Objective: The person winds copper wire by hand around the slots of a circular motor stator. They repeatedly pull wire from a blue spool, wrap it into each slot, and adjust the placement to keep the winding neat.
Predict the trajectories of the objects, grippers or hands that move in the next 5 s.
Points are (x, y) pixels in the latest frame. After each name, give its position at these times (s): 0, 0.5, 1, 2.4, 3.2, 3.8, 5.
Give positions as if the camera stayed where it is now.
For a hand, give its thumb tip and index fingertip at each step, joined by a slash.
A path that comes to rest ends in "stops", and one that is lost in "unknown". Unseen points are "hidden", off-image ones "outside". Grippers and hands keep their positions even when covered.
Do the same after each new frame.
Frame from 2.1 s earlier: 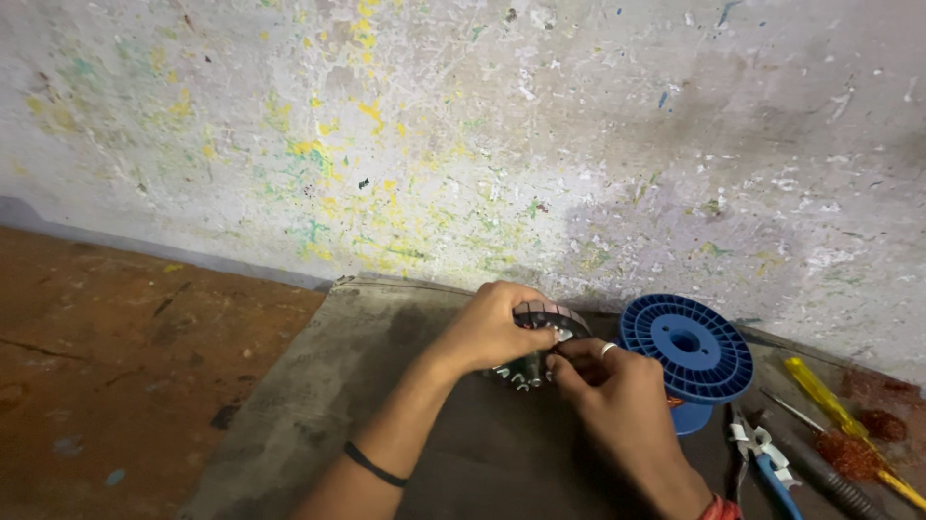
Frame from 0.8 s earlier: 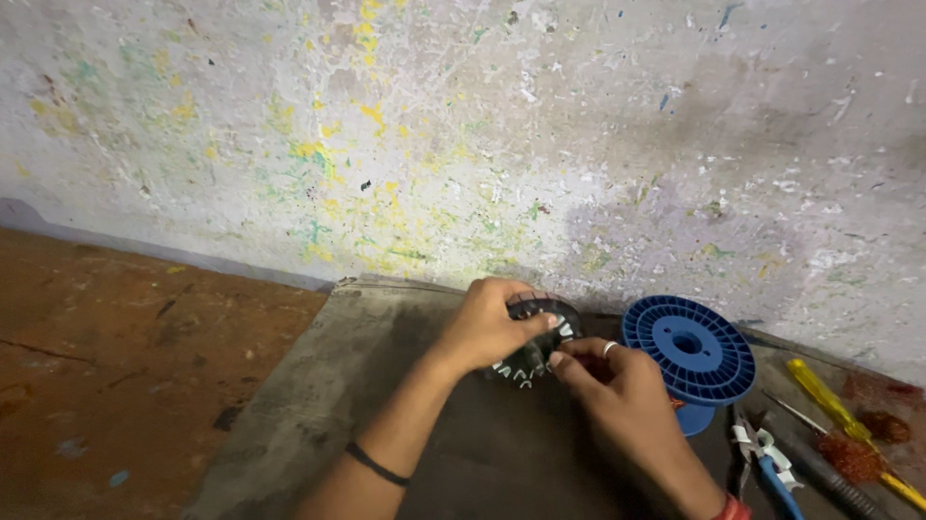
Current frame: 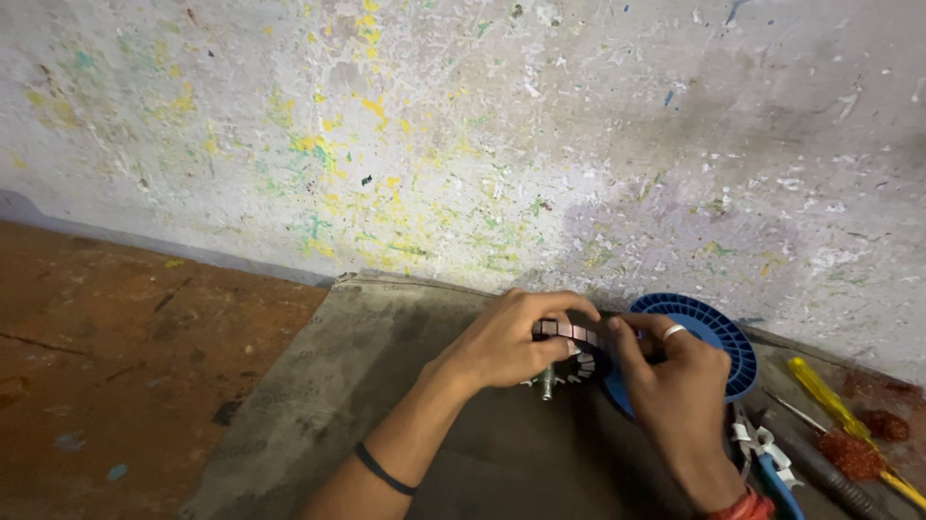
round slotted metal motor stator: (553, 347) (535, 338) (537, 338) (541, 339) (541, 338) (519, 327) (511, 313)
blue spool of copper wire: (680, 363) (680, 363) (680, 363) (680, 363) (680, 363) (680, 363) (702, 265)
left hand: (565, 350)/(587, 321) (551, 310)/(543, 303) (546, 323)/(552, 309) (558, 320)/(545, 321) (554, 319)/(542, 322) (525, 297)/(523, 303) (558, 320)/(570, 274)
right hand: (618, 324)/(625, 321) (569, 401)/(575, 400) (565, 357)/(571, 345) (563, 352)/(563, 331) (575, 348)/(574, 351) (556, 425)/(536, 425) (761, 295)/(744, 285)

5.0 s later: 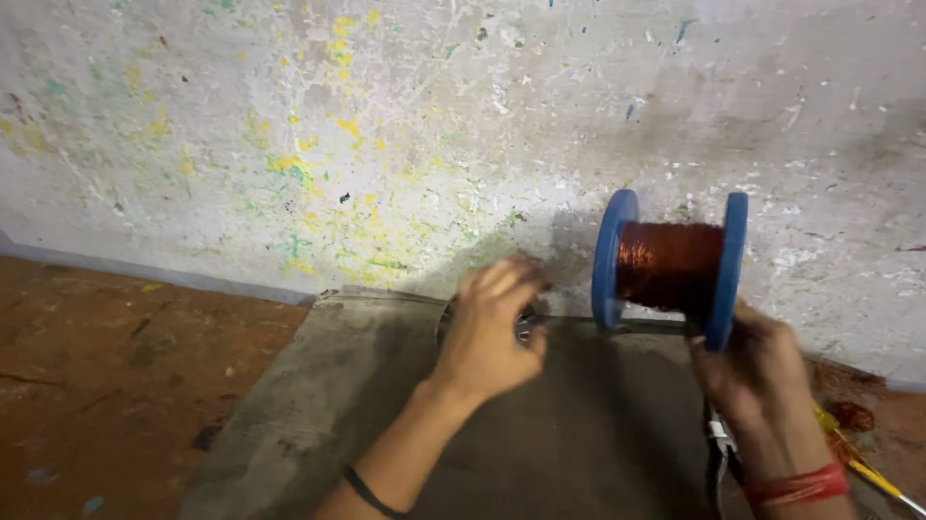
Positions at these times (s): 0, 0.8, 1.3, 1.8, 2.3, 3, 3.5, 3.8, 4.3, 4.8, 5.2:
round slotted metal motor stator: (486, 324) (481, 327) (481, 327) (481, 327) (481, 327) (496, 335) (522, 353) (525, 356) (532, 357) (532, 360) (518, 347)
blue spool of copper wire: (670, 267) (759, 255) (641, 406) (646, 310) (674, 360) (686, 379) stops
left hand: (533, 327)/(542, 282) (577, 352)/(558, 369) (576, 318)/(563, 346) (590, 341)/(597, 340) (600, 399)/(594, 369) (482, 282)/(485, 285) (540, 314)/(548, 306) (549, 331)/(559, 303) (550, 341)/(560, 321) (547, 346)/(556, 343) (518, 300)/(536, 295)
right hand: (726, 294)/(710, 285) (770, 274)/(750, 260) (663, 316)/(644, 336) (732, 303)/(705, 296) (741, 303)/(724, 308) (570, 349)/(577, 328) (535, 361)/(537, 360) (564, 342)/(566, 339) (589, 329)/(593, 331) (586, 335)/(595, 338) (581, 351)/(586, 361)

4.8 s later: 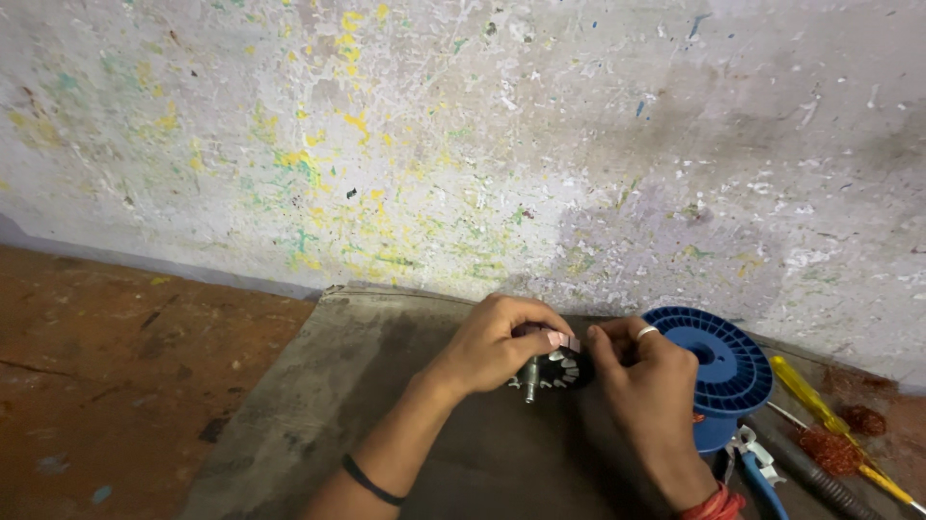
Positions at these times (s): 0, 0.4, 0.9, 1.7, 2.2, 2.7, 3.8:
round slotted metal motor stator: (541, 354) (527, 341) (530, 343) (506, 325) (535, 343) (500, 328) (541, 353)
left hand: (557, 340)/(565, 338) (527, 294)/(546, 289) (551, 329)/(557, 303) (512, 296)/(506, 281) (553, 329)/(555, 306) (503, 296)/(498, 280) (561, 352)/(574, 332)
right hand: (596, 330)/(605, 334) (590, 346)/(596, 357) (552, 361)/(567, 355) (553, 387)/(560, 391) (557, 357)/(547, 361) (558, 392)/(564, 409) (615, 313)/(618, 322)

